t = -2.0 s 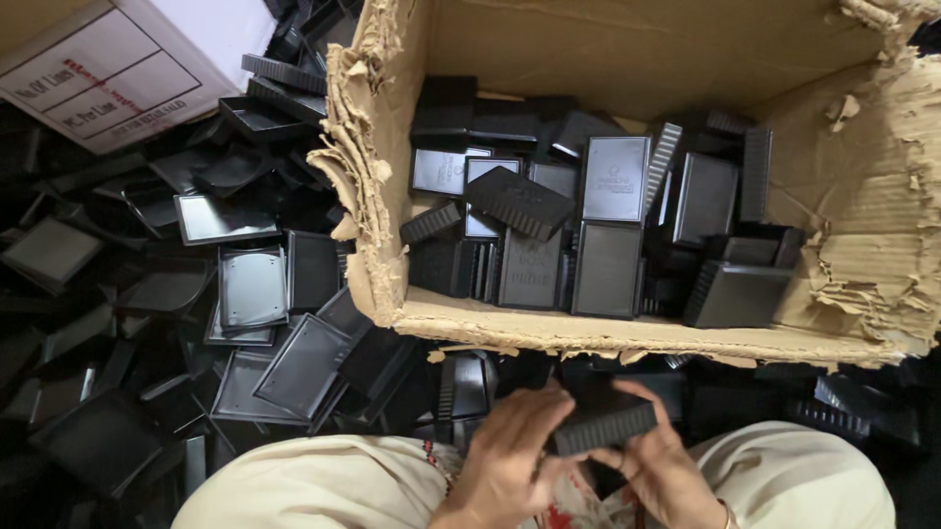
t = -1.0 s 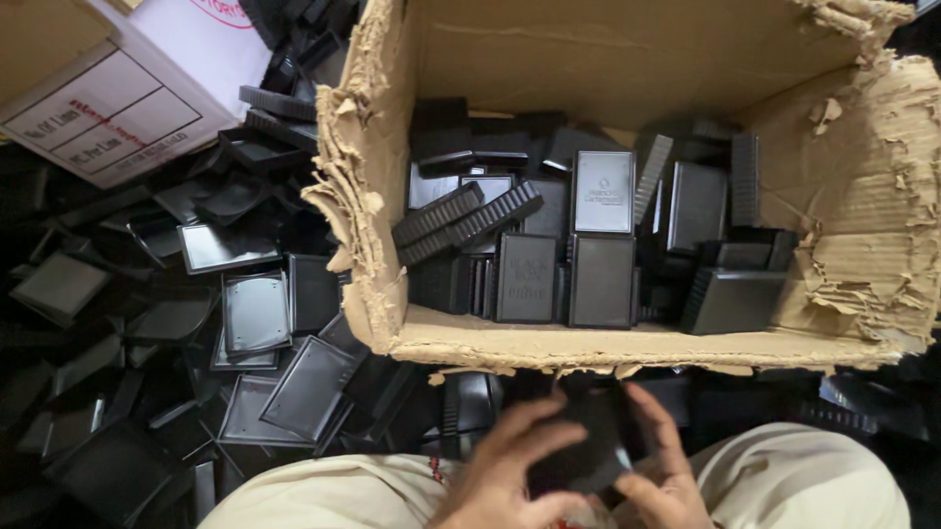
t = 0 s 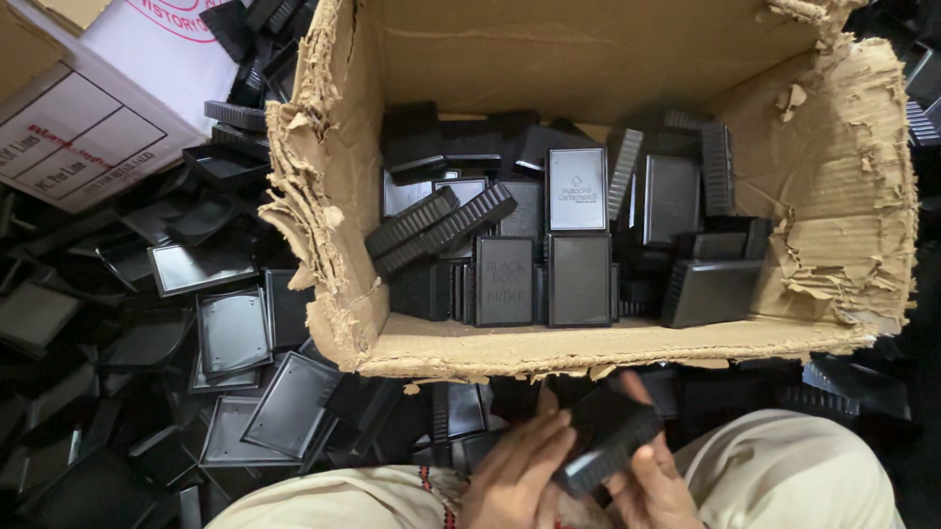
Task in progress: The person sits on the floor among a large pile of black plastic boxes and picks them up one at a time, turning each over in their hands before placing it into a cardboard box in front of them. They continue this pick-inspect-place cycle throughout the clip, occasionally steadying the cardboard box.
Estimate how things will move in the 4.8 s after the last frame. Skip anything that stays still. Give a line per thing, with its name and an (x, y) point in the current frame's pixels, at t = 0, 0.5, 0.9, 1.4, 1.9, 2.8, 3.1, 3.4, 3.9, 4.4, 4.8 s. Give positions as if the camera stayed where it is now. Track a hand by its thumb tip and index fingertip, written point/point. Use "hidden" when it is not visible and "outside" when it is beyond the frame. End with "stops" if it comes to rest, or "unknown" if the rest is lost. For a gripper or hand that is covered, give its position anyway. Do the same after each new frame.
black plastic case: (606, 438) (823, 139) (773, 280) stops
black plastic case: hidden hidden hidden hidden (558, 417) (602, 398) (600, 433) (708, 127) (644, 125) stops
black plastic case: hidden hidden hidden hidden hidden hidden hidden hidden hidden (502, 413) (567, 426)
left hand: (559, 483)/(561, 430) (452, 375)/(454, 358) (462, 405)/(452, 389) (469, 372)/(472, 368) (562, 425)/(529, 360) (577, 424)/(573, 375) (542, 440)/(544, 397) (406, 382)/(380, 356) (361, 376)/(358, 356) (373, 409)/(367, 361) (574, 472)/(559, 414)
right hand: (635, 455)/(625, 394) (789, 309)/(820, 280) (537, 406)/(552, 379) (513, 449)/(520, 393) (582, 456)/(585, 373) (628, 406)/(611, 379) (636, 430)/(637, 398) (740, 286)/(812, 244) (452, 467)/(431, 413) (505, 430)/(503, 401) (586, 432)/(584, 392)

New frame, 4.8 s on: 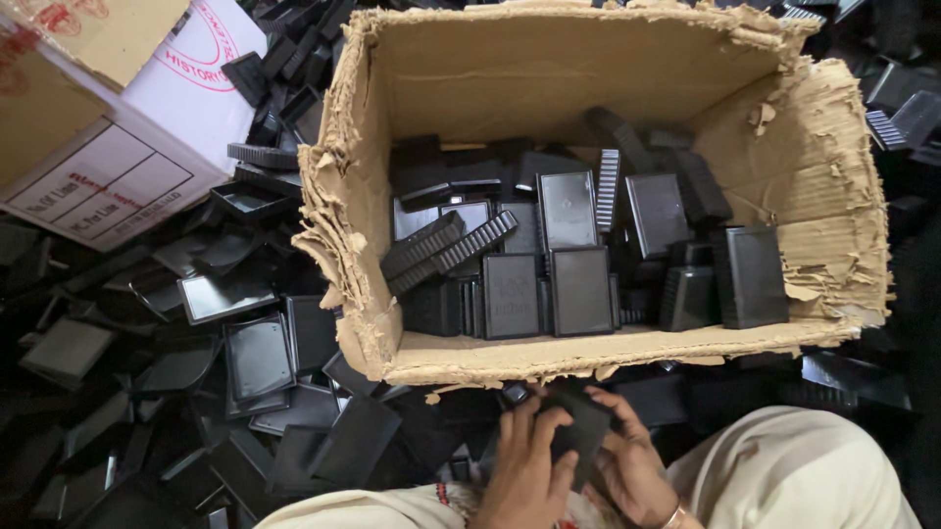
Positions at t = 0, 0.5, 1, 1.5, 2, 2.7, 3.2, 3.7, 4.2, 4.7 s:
black plastic case: (576, 431) (597, 448) (596, 437) (623, 429) (835, 251) (756, 162) stops
black plastic case: hidden hidden hidden hidden hidden hidden hidden (582, 424) (604, 443) (583, 429)
left hand: (584, 469)/(565, 414) (595, 463)/(575, 403) (618, 457)/(585, 398) (605, 483)/(600, 415) (506, 413)/(510, 389) (557, 453)/(543, 420) (557, 456)/(535, 393) (551, 452)/(534, 367) (661, 472)/(608, 396) (626, 456)/(580, 388)
right hand: (593, 431)/(589, 393) (630, 420)/(606, 392) (626, 426)/(607, 386) (667, 420)/(635, 378) (807, 298)/(851, 279) (647, 435)/(632, 413) (620, 492)/(621, 473) (635, 474)/(623, 444) (643, 412)/(621, 378) (619, 474)/(614, 390)

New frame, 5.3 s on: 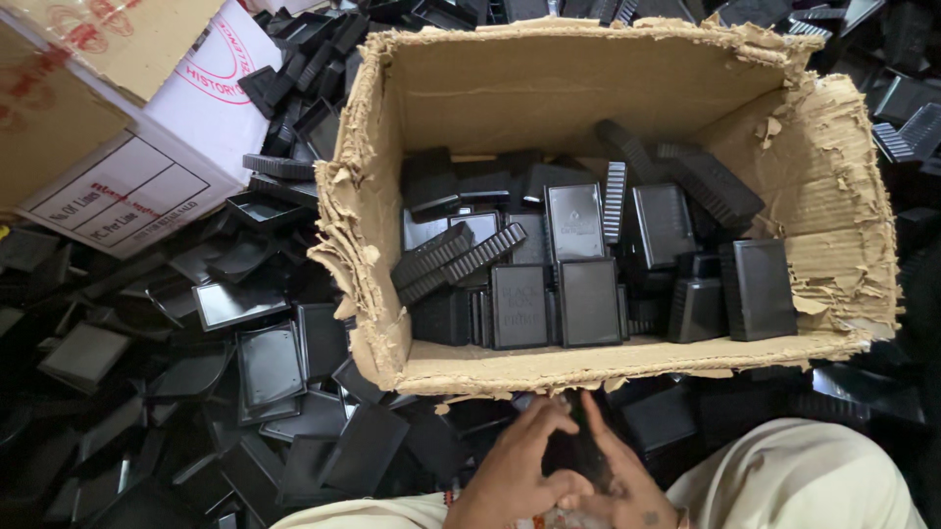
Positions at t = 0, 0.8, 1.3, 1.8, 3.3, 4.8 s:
black plastic case: (573, 448) (816, 181) (683, 155) stops
black plastic case: hidden hidden (364, 390) (261, 344) (637, 427) (827, 2)
left hand: (584, 485)/(567, 425) (414, 408)/(392, 396) (325, 372)/(325, 376) (240, 376)/(267, 344) (610, 482)/(614, 432) (339, 329)/(329, 321)
right hand: (573, 501)/(586, 404) (820, 308)/(831, 282) (493, 452)/(482, 408) (489, 392)/(486, 376) (687, 493)/(679, 472) (688, 336)/(808, 283)

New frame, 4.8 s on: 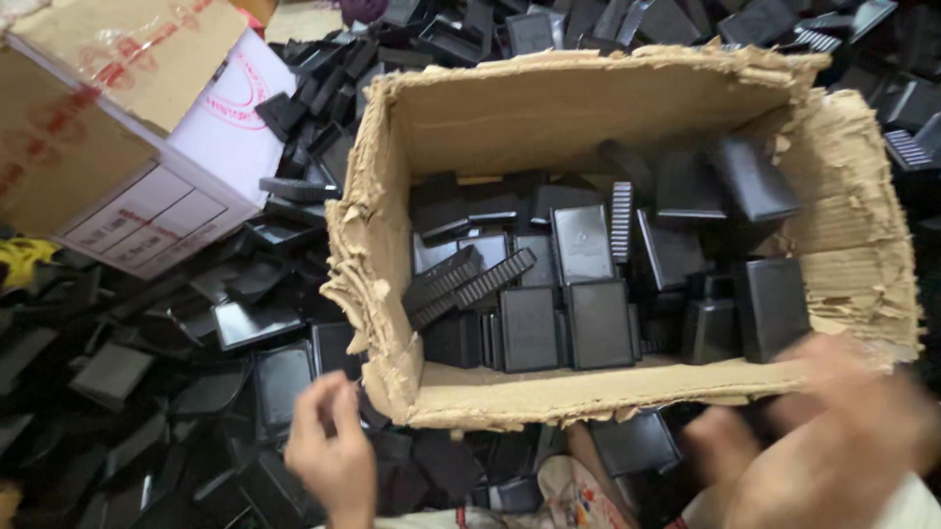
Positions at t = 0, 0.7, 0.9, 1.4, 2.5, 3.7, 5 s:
torn cardboard box: (610, 238) (589, 157) (573, 104) (574, 146) (618, 84) stops
black plastic case: (753, 179) (779, 55) stops
black plastic case: hidden hidden hidden hidden (561, 404) (570, 422) (682, 26)
left hand: (346, 390)/(337, 382) (457, 274)/(391, 238) (448, 210)/(375, 172) (441, 346)/(435, 332) (530, 408)/(516, 379) (576, 463)/(569, 405) (453, 367)/(451, 357)
right hand: (674, 408)/(779, 373) (631, 254)/(695, 173) (601, 194)/(659, 103) (616, 269)/(690, 193) (584, 450)/(601, 441) (584, 472)/(583, 377) (699, 155)/(753, 106)

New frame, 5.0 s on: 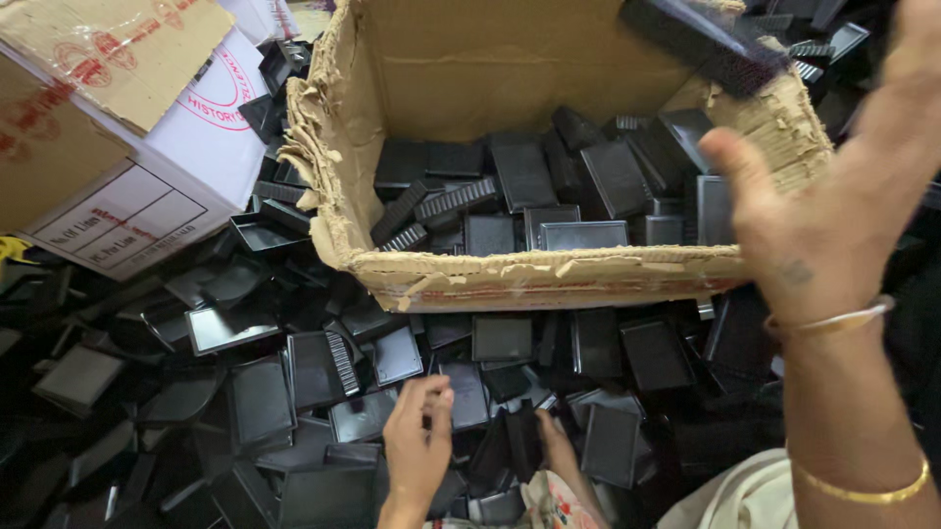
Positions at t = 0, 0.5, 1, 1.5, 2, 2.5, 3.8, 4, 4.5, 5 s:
black plastic case: (703, 41) (605, 129) stops
black plastic case: (656, 354) (693, 344) (622, 439) (647, 441) (658, 442) (674, 431) (799, 118) stops
black plastic case: hidden hidden hidden hidden hidden hidden (678, 443) (671, 427) (629, 455) (633, 466)
left hand: (446, 393)/(443, 382) (545, 461)/(544, 433) (610, 481)/(596, 408) (667, 504)/(657, 419) (682, 512)/(667, 421) (646, 469)/(628, 417) (606, 350)/(580, 336) (597, 362)/(570, 354) outside/(634, 451) (634, 521)/(647, 466)
right hand: (721, 179)/(784, 129) (678, 389)/(698, 367) (693, 470)/(673, 390) (703, 478)/(689, 384) (714, 469)/(685, 398) (694, 454)/(686, 408) (715, 494)/(734, 383) (700, 473)/(707, 382) (694, 496)/(682, 382) (694, 501)/(698, 385)

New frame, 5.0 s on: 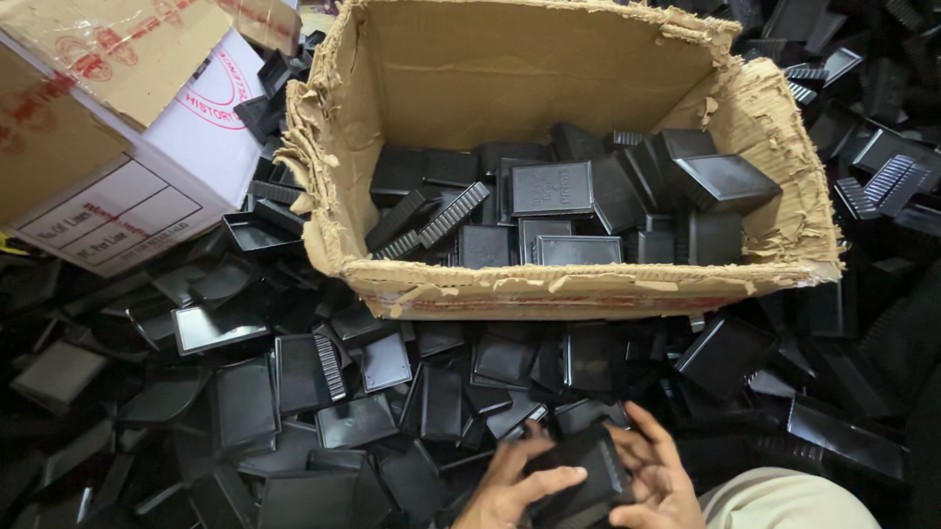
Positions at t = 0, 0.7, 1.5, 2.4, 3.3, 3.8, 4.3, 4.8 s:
black plastic case: (578, 476) (747, 289) (594, 157) stops
black plastic case: (725, 357) (717, 361) (710, 366) (562, 443) (594, 436) (690, 226) (627, 125) (627, 125)
black plastic case: hidden hidden hidden (694, 380) (694, 380) (694, 380) (702, 369) (634, 394)
left hand: (564, 522)/(577, 475) (498, 438)/(488, 401) (492, 432)/(488, 412) (561, 501)/(538, 453) (544, 477)/(545, 426) (481, 409)/(472, 382) (474, 435)/(474, 382) (451, 413)/(433, 376)
right hand: (617, 507)/(632, 406) (688, 294)/(722, 259) (730, 404)/(736, 375) (584, 482)/(584, 402) (627, 445)/(606, 400) (728, 307)/(729, 288) (712, 405)/(720, 381) (636, 431)/(648, 395)

